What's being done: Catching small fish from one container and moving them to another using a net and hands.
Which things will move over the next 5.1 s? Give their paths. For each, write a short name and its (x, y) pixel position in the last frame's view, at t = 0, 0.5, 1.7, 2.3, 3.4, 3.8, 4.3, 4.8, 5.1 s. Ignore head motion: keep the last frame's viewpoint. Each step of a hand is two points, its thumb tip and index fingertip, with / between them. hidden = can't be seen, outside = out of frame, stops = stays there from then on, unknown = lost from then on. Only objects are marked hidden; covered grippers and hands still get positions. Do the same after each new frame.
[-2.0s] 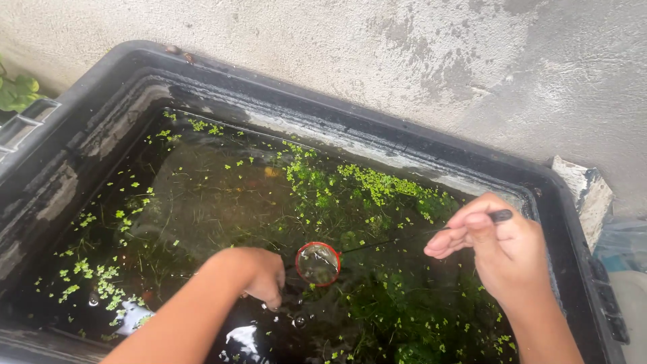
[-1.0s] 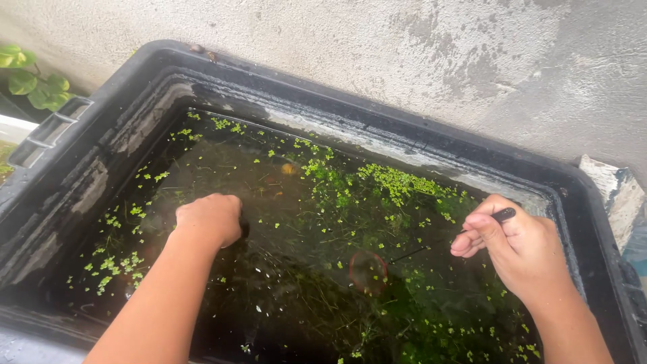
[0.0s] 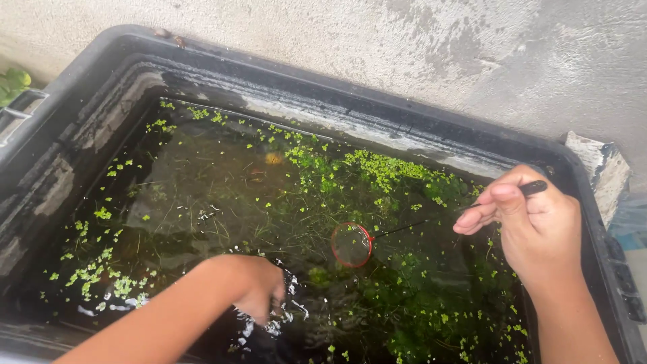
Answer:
small red-rimmed fish net with black handle: (352, 245) (338, 250) (300, 242) (260, 240) (257, 219) (279, 221) (295, 211) (295, 200) (291, 188)
left hand: (261, 325)/(279, 310) (219, 312)/(241, 295) (196, 247)/(202, 243) (213, 226)/(210, 207) (227, 218)/(227, 199) (220, 235)/(240, 200) (216, 231)/(226, 193) (216, 236)/(228, 196) (222, 237)/(229, 200)
right hand: (501, 183)/(487, 200) (525, 195)/(502, 211) (442, 226)/(433, 230) (390, 240)/(382, 242) (382, 223)/(377, 224) (431, 195)/(420, 202) (465, 180)/(451, 188) (470, 194)/(455, 198) (480, 207)/(462, 209)

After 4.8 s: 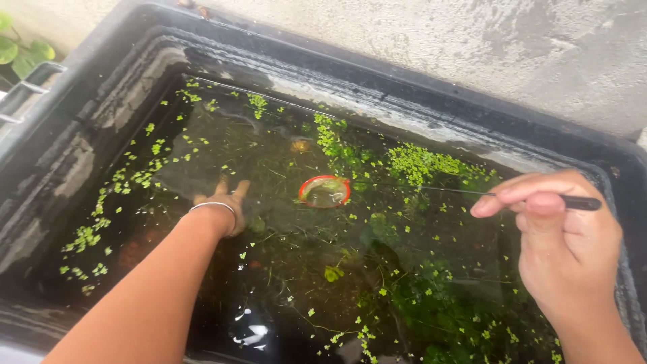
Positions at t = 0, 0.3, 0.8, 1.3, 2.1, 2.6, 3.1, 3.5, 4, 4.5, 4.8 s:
small red-rimmed fish net with black handle: (325, 192) (319, 177) (314, 150) (337, 208) (368, 291) (390, 304) (403, 302) (420, 306) (437, 310) (445, 317) (445, 316)
left hand: (230, 223)/(243, 181) (236, 224)/(244, 185) (231, 230)/(243, 190) (228, 217)/(238, 201) (299, 318)/(299, 317) (253, 293)/(256, 286) (251, 282)/(250, 278) (254, 282)/(251, 277) (258, 277)/(256, 271) (348, 299)/(343, 301) (346, 292)/(348, 293)
right hand: (544, 196)/(516, 198) (554, 212)/(522, 212) (566, 216)/(529, 215) (633, 202)/(584, 211) (500, 207)/(493, 224) (510, 201)/(506, 222) (519, 191)/(512, 213) (519, 188)/(516, 213) (517, 186)/(515, 209) (509, 192)/(506, 213) (507, 196)/(507, 219)

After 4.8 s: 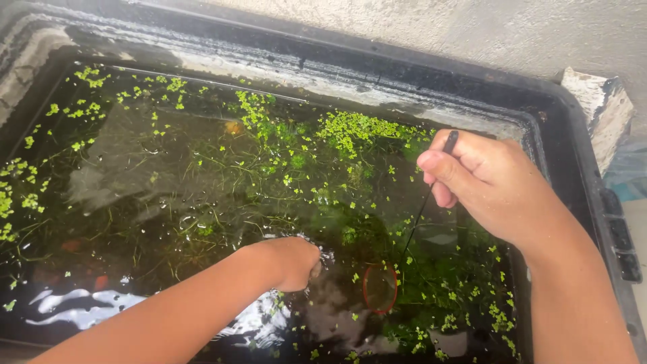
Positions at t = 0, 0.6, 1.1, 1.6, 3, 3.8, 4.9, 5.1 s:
small red-rimmed fish net with black handle: (380, 287) (369, 280) (371, 284) (372, 285) (377, 278) (377, 274) (376, 266) (376, 266)
left hand: (298, 278)/(302, 279) (314, 273)/(324, 267) (307, 270)/(317, 266) (309, 274)/(314, 265) (318, 270)/(336, 253) (312, 251)/(324, 248) (311, 275)/(325, 265) (308, 271)/(320, 267)
right hand: (427, 157)/(431, 180) (440, 139)/(443, 166) (434, 137)/(436, 164) (429, 140)/(430, 167) (431, 143)/(433, 167) stops

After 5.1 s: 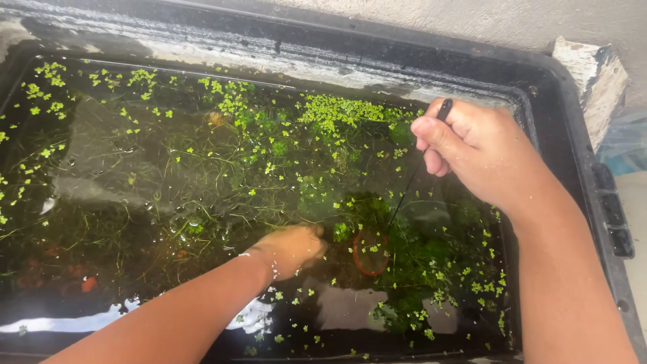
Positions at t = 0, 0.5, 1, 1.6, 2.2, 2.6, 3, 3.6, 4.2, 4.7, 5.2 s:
small red-rimmed fish net with black handle: (370, 252) (378, 252) (386, 268) (386, 263) (384, 266) (383, 268) (383, 264) (386, 264) stops
small dark pebble-like piece: hidden hidden (340, 265) (348, 246) (351, 236) hidden hidden hidden hidden hidden hidden
left hand: (304, 262)/(315, 256) (315, 258)/(317, 250) (333, 273)/(344, 260) (341, 251)/(354, 244) (340, 240)/(351, 234) (328, 248)/(335, 240) (310, 275)/(324, 271) (305, 281)/(319, 276) (325, 307)/(330, 298) (321, 293)/(333, 289) (328, 310)/(336, 298)
right hand: (422, 124)/(423, 144) (424, 126)/(424, 146) (423, 128)/(424, 149) (418, 128)/(423, 152) (418, 129)/(423, 153) (429, 124)/(431, 151) (429, 123)/(433, 149) (429, 126)/(433, 151) (427, 133)/(429, 155) stops

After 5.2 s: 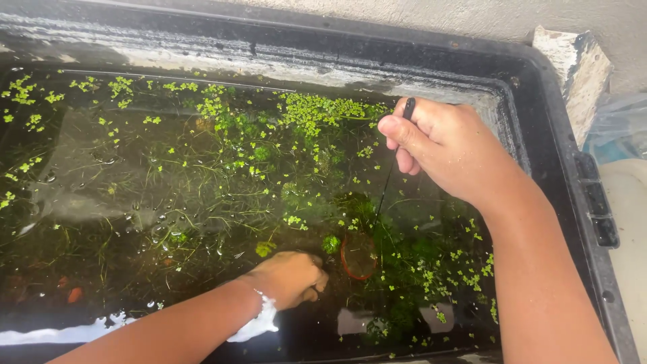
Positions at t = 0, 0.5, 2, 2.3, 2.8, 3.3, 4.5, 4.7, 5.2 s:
small red-rimmed fish net with black handle: (359, 256) (360, 256) (349, 238) (319, 234) (247, 254) (202, 215) (225, 255) (237, 266) (243, 273)
left hand: (310, 301)/(318, 289) (324, 287)/(327, 282) outside outside outside outside (350, 230)/(359, 240) (360, 255)/(365, 266) (365, 260)/(369, 270)
right hand: (388, 124)/(395, 146) (388, 123)/(395, 145) (398, 114)/(394, 125) (341, 88)/(347, 105) (288, 71)/(303, 96) (341, 6)/(339, 52) (380, 290)/(361, 287) (391, 293)/(379, 288) (409, 284)/(390, 266)

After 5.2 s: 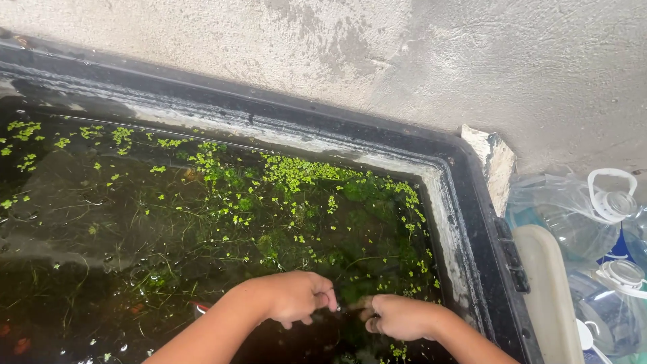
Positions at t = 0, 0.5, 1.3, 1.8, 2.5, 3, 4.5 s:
small red-rimmed fish net with black handle: (203, 311) (195, 299) (196, 295) (194, 293) (193, 290) (193, 290) (204, 291)
left hand: (324, 303)/(329, 313) (314, 276)/(322, 278) (310, 271)/(321, 268) (306, 272)/(319, 265) (309, 266)/(321, 263) (311, 267)/(321, 264) (317, 262)/(327, 259)
right hand: (369, 329)/(353, 309) (372, 306)/(361, 293) (366, 299)/(345, 290) (345, 329)/(324, 333) (386, 352)/(364, 341) (357, 324)/(345, 306) (329, 302)/(331, 291)

